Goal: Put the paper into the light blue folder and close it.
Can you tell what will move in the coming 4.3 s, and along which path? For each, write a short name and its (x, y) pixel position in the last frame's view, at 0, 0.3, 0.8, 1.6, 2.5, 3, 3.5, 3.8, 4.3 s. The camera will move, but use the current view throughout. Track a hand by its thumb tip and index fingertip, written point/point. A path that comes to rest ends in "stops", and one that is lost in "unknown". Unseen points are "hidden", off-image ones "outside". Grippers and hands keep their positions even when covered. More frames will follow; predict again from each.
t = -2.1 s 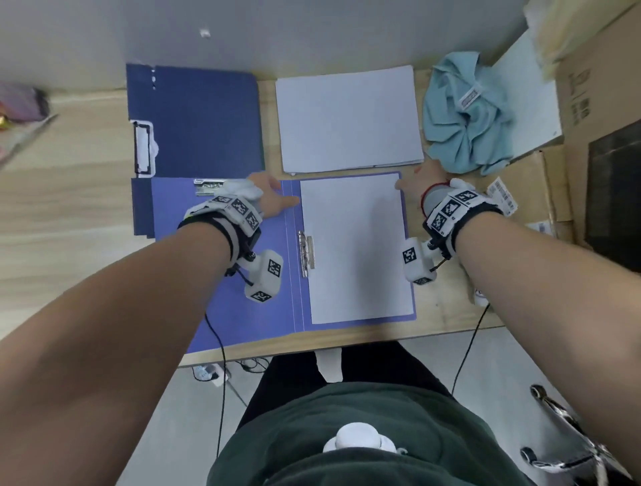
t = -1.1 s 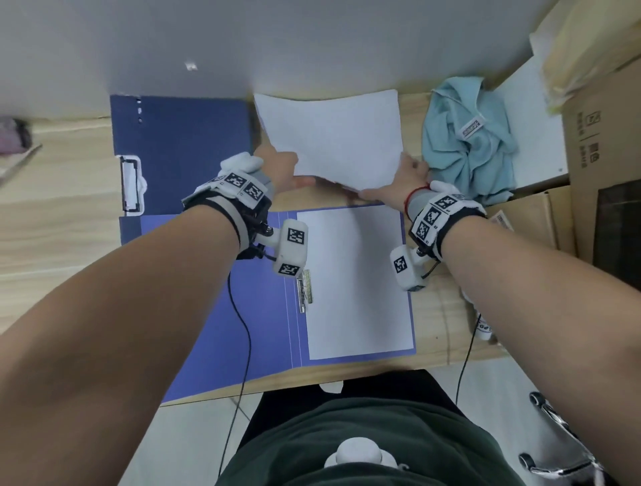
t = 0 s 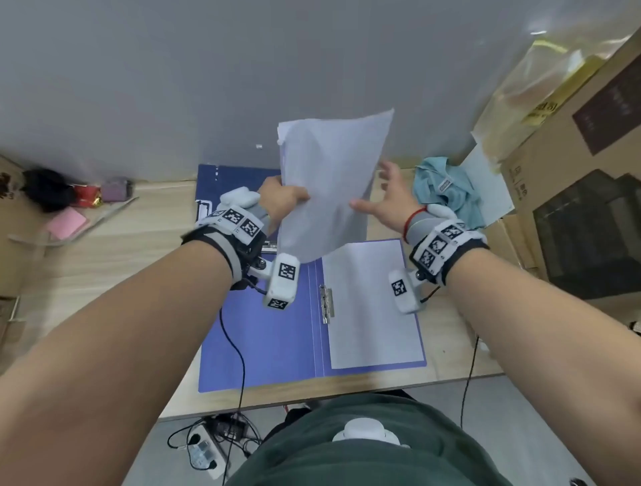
stack of white paper: (329, 182) (370, 195) (389, 221) (331, 255) (307, 361) (308, 368) stops
left hand: (313, 199)/(304, 189) (337, 209)/(335, 199) (349, 219)/(339, 220) (257, 246)/(246, 240) (249, 360)/(250, 363) (275, 347)/(256, 378) (273, 341)/(258, 362) (267, 346)/(254, 356) (267, 344)/(255, 349)
right hand: (348, 202)/(378, 166) (395, 203)/(394, 190) (412, 231)/(413, 216) (355, 240)/(363, 242) (328, 330)/(349, 322) (328, 339)/(349, 335) (326, 347)/(342, 339) (327, 322)/(334, 309) (283, 317)/(260, 298)

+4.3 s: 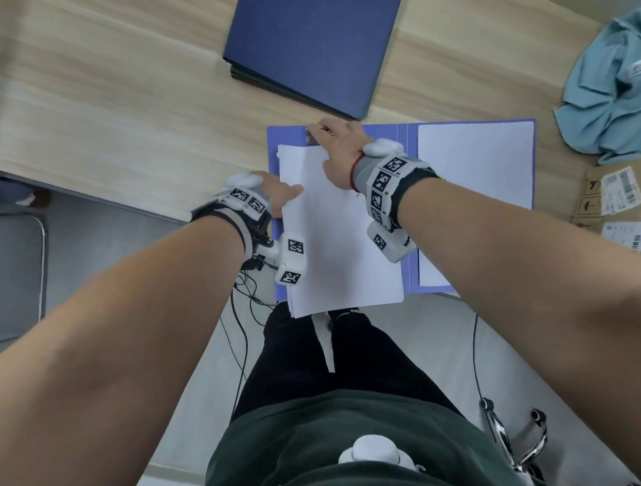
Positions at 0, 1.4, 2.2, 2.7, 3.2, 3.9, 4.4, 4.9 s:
stack of white paper: (339, 230) (341, 229) (337, 224) (340, 216) stops
left hand: (299, 187)/(283, 187) (301, 188)/(282, 191) (305, 178)/(283, 198) (302, 173)/(286, 183) (296, 172)/(277, 175) (300, 171)/(302, 156) (310, 179)/(301, 156) (312, 177)/(293, 122)
right hand: (333, 162)/(311, 126) (350, 122)/(356, 123) (372, 155)/(385, 140) (389, 156)/(397, 161) (384, 151)/(393, 146) (389, 153)/(403, 142) (364, 126)/(358, 117) (341, 135)/(322, 126)

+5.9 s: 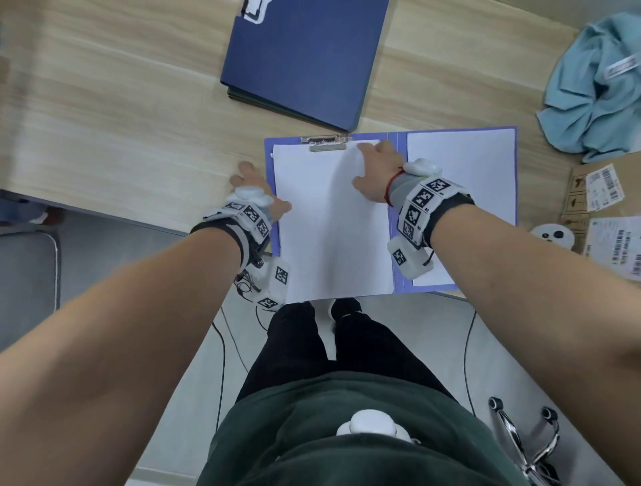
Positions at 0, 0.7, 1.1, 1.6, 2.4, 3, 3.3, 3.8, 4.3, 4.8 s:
stack of white paper: (333, 219) (358, 221) hidden hidden hidden hidden hidden hidden hidden hidden
light blue folder: (397, 213) (403, 216) (456, 208) (431, 217) (365, 102) (322, 40) (323, 44) (323, 64) outside outside
stack of dark blue folders: (306, 55) (306, 55) (306, 55) (306, 55) (306, 55) (306, 55) (306, 55) outside outside outside
left hand: (289, 205)/(249, 175) (321, 192)/(317, 198) (454, 180)/(443, 165) (421, 212)/(368, 197) (361, 30)/(328, 45) (267, 3)/outside outside/(259, 8) outside/(269, 36) outside outside
right hand: (357, 179)/(362, 150) (343, 154)/(353, 172) (471, 135)/(456, 137) (483, 201)/(494, 192) (425, 100)/(422, 101) (366, 12)/(377, 23) (353, 9)/(389, 23) (350, 10)/(376, 39) outside outside

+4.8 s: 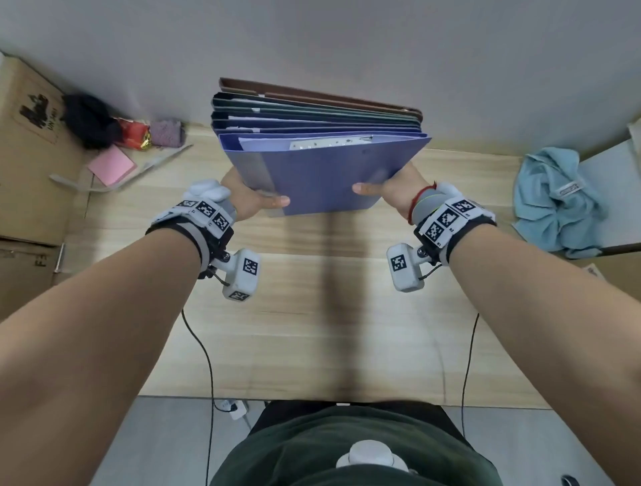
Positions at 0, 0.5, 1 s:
light blue folder: (322, 172) (293, 191) (283, 196)
stack of dark blue folders: (319, 110) (231, 164) (234, 160)
left hand: (288, 199)/(272, 178) (265, 199)/(250, 200) (258, 192)/(227, 200)
right hand: (352, 188)/(363, 155) (325, 207)/(330, 194) (306, 207)/(324, 207)

